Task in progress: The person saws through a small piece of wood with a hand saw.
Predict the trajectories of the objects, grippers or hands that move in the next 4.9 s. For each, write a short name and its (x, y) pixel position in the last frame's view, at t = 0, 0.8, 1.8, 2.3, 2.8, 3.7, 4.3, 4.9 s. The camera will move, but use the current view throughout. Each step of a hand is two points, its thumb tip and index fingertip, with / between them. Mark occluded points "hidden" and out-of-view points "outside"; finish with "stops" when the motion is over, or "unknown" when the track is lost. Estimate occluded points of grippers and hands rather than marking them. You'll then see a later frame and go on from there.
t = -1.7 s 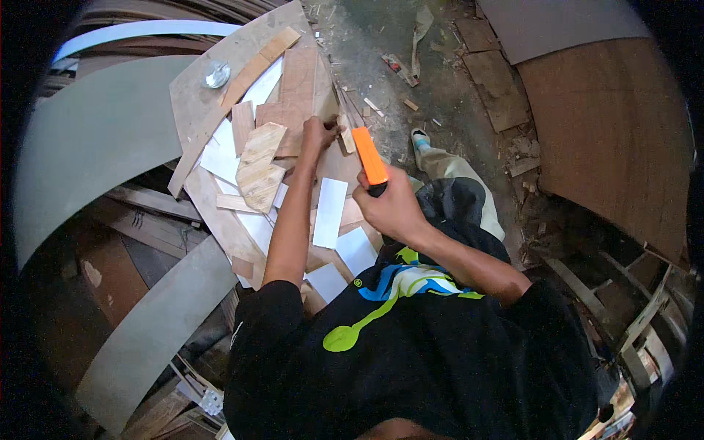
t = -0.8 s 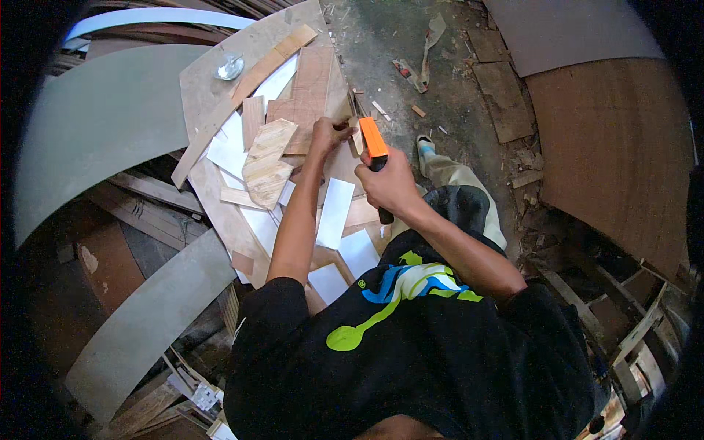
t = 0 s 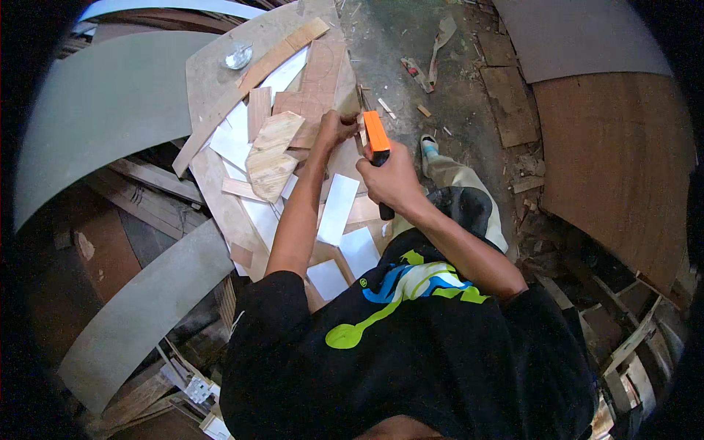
hand saw with orange handle: (374, 130) (377, 131) (375, 132) (378, 130) (373, 128) (365, 146) (388, 132) (381, 133)
right hand: (362, 163)/(371, 164) (365, 165)/(373, 165) (365, 164)/(374, 163) (365, 159)/(374, 160) (359, 160)/(369, 161) (356, 184)/(365, 182) (370, 170)/(381, 171) (372, 164)/(383, 166)

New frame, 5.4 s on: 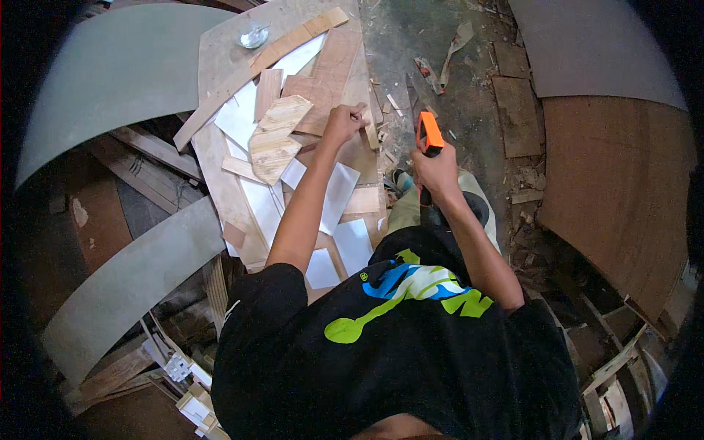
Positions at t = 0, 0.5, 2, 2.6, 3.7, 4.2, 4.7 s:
hand saw with orange handle: (427, 129) (401, 129) (398, 116) (386, 123) (384, 128) (366, 141) (377, 131)
right hand: (411, 151)/(418, 154) (376, 140)/(390, 146) (383, 129)/(389, 132) (367, 138)/(385, 140) (371, 151)/(380, 157) (349, 166)/(359, 171) (361, 151)/(368, 161)

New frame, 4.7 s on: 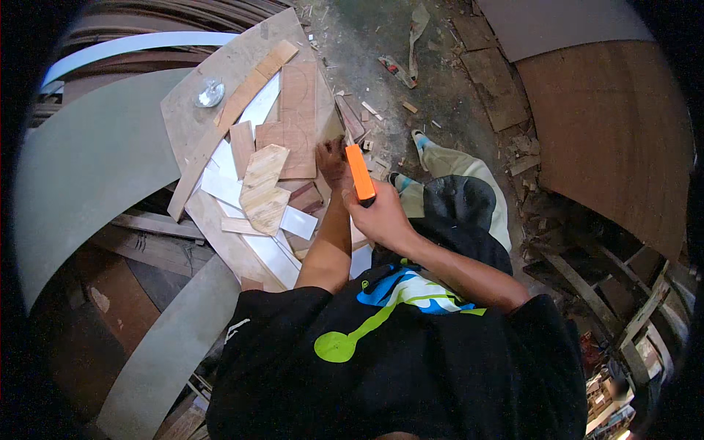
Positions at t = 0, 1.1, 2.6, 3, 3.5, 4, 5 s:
right hand: (347, 194)/(356, 200) (350, 205)/(362, 210) (350, 213)/(364, 217) (356, 208)/(371, 212) (352, 210)/(368, 212) (353, 206)/(366, 209) (356, 205)/(371, 210)

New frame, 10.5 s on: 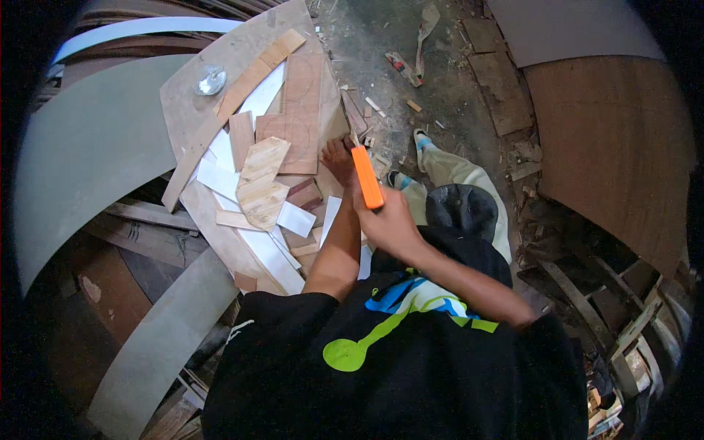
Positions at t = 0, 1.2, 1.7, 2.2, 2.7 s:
hand saw with orange handle: (365, 173) (374, 178) (417, 153) (391, 160) (374, 178)
right hand: (356, 192)/(365, 201) (363, 192)/(371, 200) (403, 171)/(407, 178) (385, 185)/(389, 192) (367, 201)/(372, 205)

